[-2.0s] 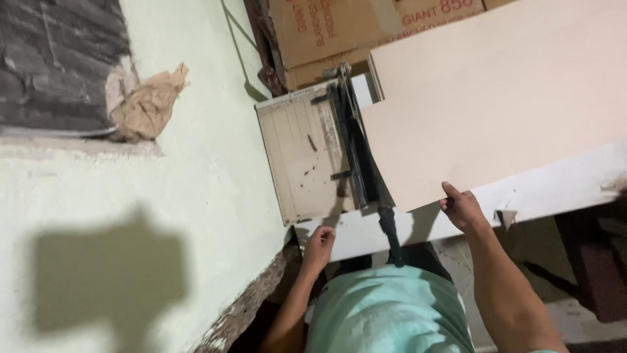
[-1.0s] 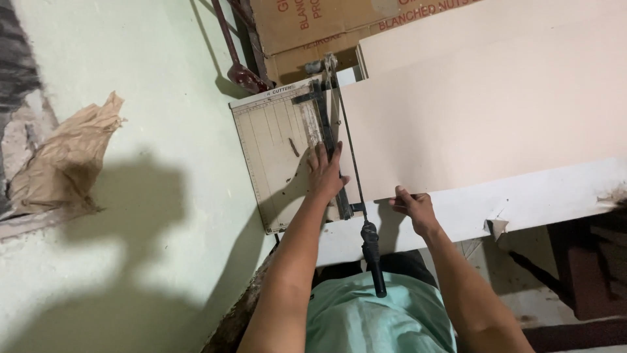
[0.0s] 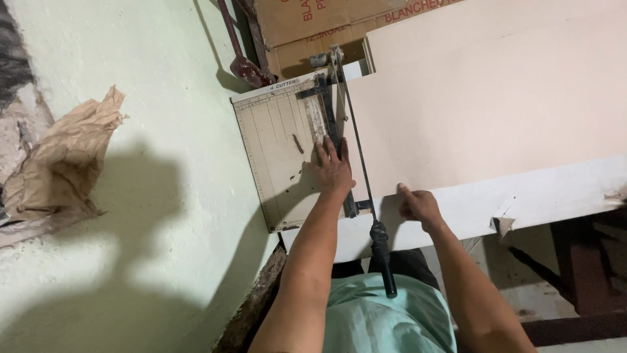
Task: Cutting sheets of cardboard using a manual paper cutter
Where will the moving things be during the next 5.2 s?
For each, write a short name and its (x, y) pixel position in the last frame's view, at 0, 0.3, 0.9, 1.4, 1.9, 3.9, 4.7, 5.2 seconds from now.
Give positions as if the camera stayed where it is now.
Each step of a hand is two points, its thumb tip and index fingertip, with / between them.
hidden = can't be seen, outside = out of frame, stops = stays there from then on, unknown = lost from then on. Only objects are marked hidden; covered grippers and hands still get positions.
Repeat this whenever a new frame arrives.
large beige cardboard sheet: (495, 116) (518, 109) (518, 109) (516, 105) (519, 140) (514, 109) (503, 110) (520, 109)
narrow cardboard strip: hidden hidden (350, 135) (280, 147) (271, 150) (271, 150) hidden hidden
narrow cardboard strip: hidden hidden hidden hidden hidden (304, 146) (279, 148) (279, 148)
left hand: (353, 183)/(343, 143) (355, 185)/(341, 141) (347, 179)/(363, 165) (326, 184)/(322, 187) (328, 189)/(332, 176) (340, 196)/(334, 201) (355, 182)/(345, 137) (353, 180)/(343, 136)
right hand: (399, 185)/(398, 204) (355, 258)/(382, 211) (393, 240)/(394, 203) (446, 176)/(446, 175) (436, 200)/(435, 210) (440, 172)/(443, 183) (412, 180)/(410, 190) (372, 249)/(381, 218)

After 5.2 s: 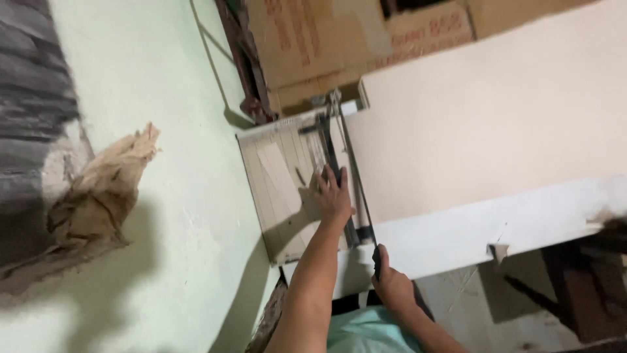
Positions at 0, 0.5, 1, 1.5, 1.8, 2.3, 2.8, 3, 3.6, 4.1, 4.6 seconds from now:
large beige cardboard sheet: (495, 142) (495, 142) (502, 155) (497, 140) (491, 140) (491, 140) (477, 146) (475, 158) (468, 143) (505, 144) (505, 144)
narrow cardboard strip: hidden (349, 168) (288, 177) (287, 176) (287, 176) (287, 176) hidden hidden hidden hidden hidden
narrow cardboard strip: hidden hidden hidden hidden hidden (351, 167) (302, 183) (289, 173) stops
left hand: (353, 207)/(343, 165) (356, 206)/(359, 212) (311, 222)/(316, 213) (364, 211)/(345, 172) (354, 210)/(340, 168) (354, 208)/(356, 174) (341, 231)/(339, 232) (325, 223)/(324, 218) (359, 212)/(346, 174) (357, 214)/(347, 172) (362, 198)/(364, 197)
right hand: (375, 275)/(383, 243) (410, 230)/(404, 232) (431, 222)/(431, 230) (409, 204)/(406, 217) (379, 249)/(389, 221) (381, 271)/(391, 240) (435, 194)/(428, 209) (425, 225)/(425, 235) (402, 211)/(403, 223) (377, 272)/(382, 240) (403, 252)/(392, 236)

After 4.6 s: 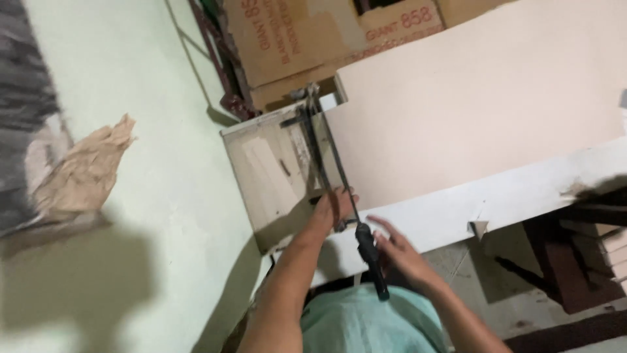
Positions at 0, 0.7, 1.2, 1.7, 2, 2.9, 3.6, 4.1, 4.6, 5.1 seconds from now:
large beige cardboard sheet: (482, 126) (458, 131) (460, 155) (469, 132) (466, 125) (463, 126) (475, 118) (477, 146) (471, 149) (462, 132)
narrow cardboard strip: (330, 165) (271, 175) (271, 174) (271, 174) (271, 174) (271, 174) hidden hidden hidden hidden
narrow cardboard strip: hidden hidden hidden hidden hidden (324, 158) (276, 173) (272, 172) stops
left hand: (343, 188)/(345, 187) (310, 229)/(306, 216) (308, 244)/(305, 231) (312, 220)/(310, 214) (340, 195)/(320, 174) (338, 201)/(323, 163) (310, 223)/(310, 220) (317, 210)/(318, 203) (327, 194)/(323, 187) (341, 194)/(328, 159)
right hand: (375, 229)/(367, 218) (417, 187)/(423, 196) (411, 217)/(413, 225) (390, 194)/(388, 204) (387, 188)/(386, 201) (361, 261)/(367, 229) (407, 186)/(422, 195) (422, 208)/(425, 216) (405, 207)/(402, 216) (396, 197)/(393, 205)

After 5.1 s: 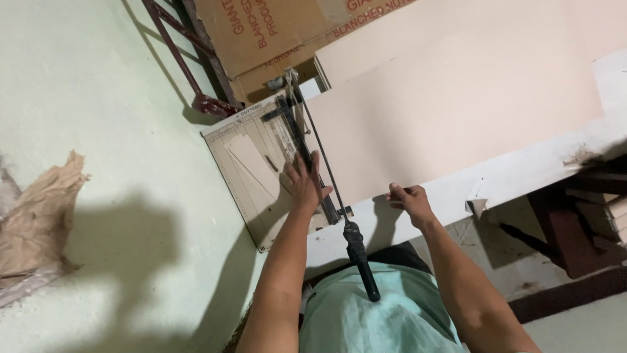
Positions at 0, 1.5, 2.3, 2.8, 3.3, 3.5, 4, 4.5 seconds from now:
large beige cardboard sheet: (458, 110) (451, 110) (443, 106) (454, 105) (454, 105) (461, 103) (449, 114) (433, 105)
narrow cardboard strip: hidden hidden hidden (315, 141) (316, 153) (273, 162) (254, 164) (254, 164)
left hand: (332, 187)/(315, 152) (330, 187)/(310, 153) (328, 190)/(310, 154) (330, 192)/(312, 153) (335, 199)/(332, 200) (319, 207)/(312, 212) (328, 184)/(315, 155) (330, 188)/(310, 148)
right hand: (390, 184)/(388, 192) (394, 180)/(399, 186) (370, 190)/(374, 200) (362, 248)/(361, 216) (386, 195)/(387, 191) (401, 166)/(411, 176) (386, 185)/(385, 196) (350, 229)/(359, 202)

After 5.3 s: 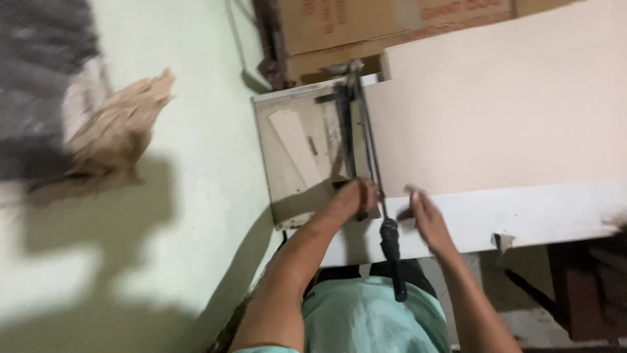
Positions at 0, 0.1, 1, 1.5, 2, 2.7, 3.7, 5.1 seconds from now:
large beige cardboard sheet: (500, 127) (500, 127) (513, 139) (496, 145) (496, 137) (496, 137) (487, 162) (495, 140)
narrow cardboard strip: (361, 147) (355, 158) (300, 161) (296, 148) (296, 148) (296, 148) hidden hidden
narrow cardboard strip: hidden hidden hidden hidden hidden (364, 148) (303, 148) (302, 152)
left hand: (360, 190)/(357, 187) (358, 203)/(352, 199) (328, 220)/(330, 210) (363, 189)/(355, 165) (363, 187)/(354, 148) (365, 187)/(356, 146) (343, 188)/(343, 177) (372, 172)/(371, 180)
right hand: (416, 195)/(406, 189) (407, 169)/(399, 167) (456, 186)/(459, 190) (433, 196)/(433, 203) (405, 211)/(407, 204) (383, 252)/(385, 223) (438, 211)/(433, 218) (412, 226)/(407, 219)

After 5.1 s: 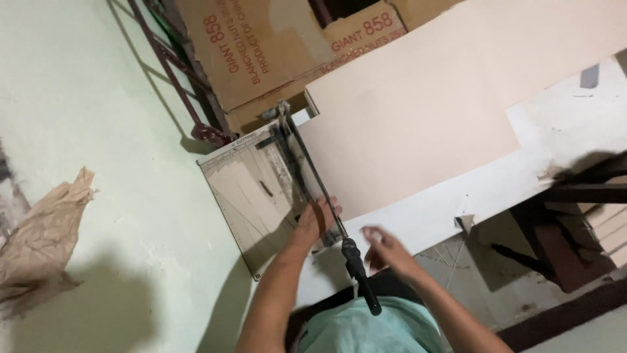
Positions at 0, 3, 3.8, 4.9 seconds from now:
large beige cardboard sheet: (413, 134) hidden (416, 130) (400, 136)
left hand: (323, 191)/(324, 198) (287, 214)/(248, 206) (268, 215)/(243, 221) (318, 202)/(297, 173)

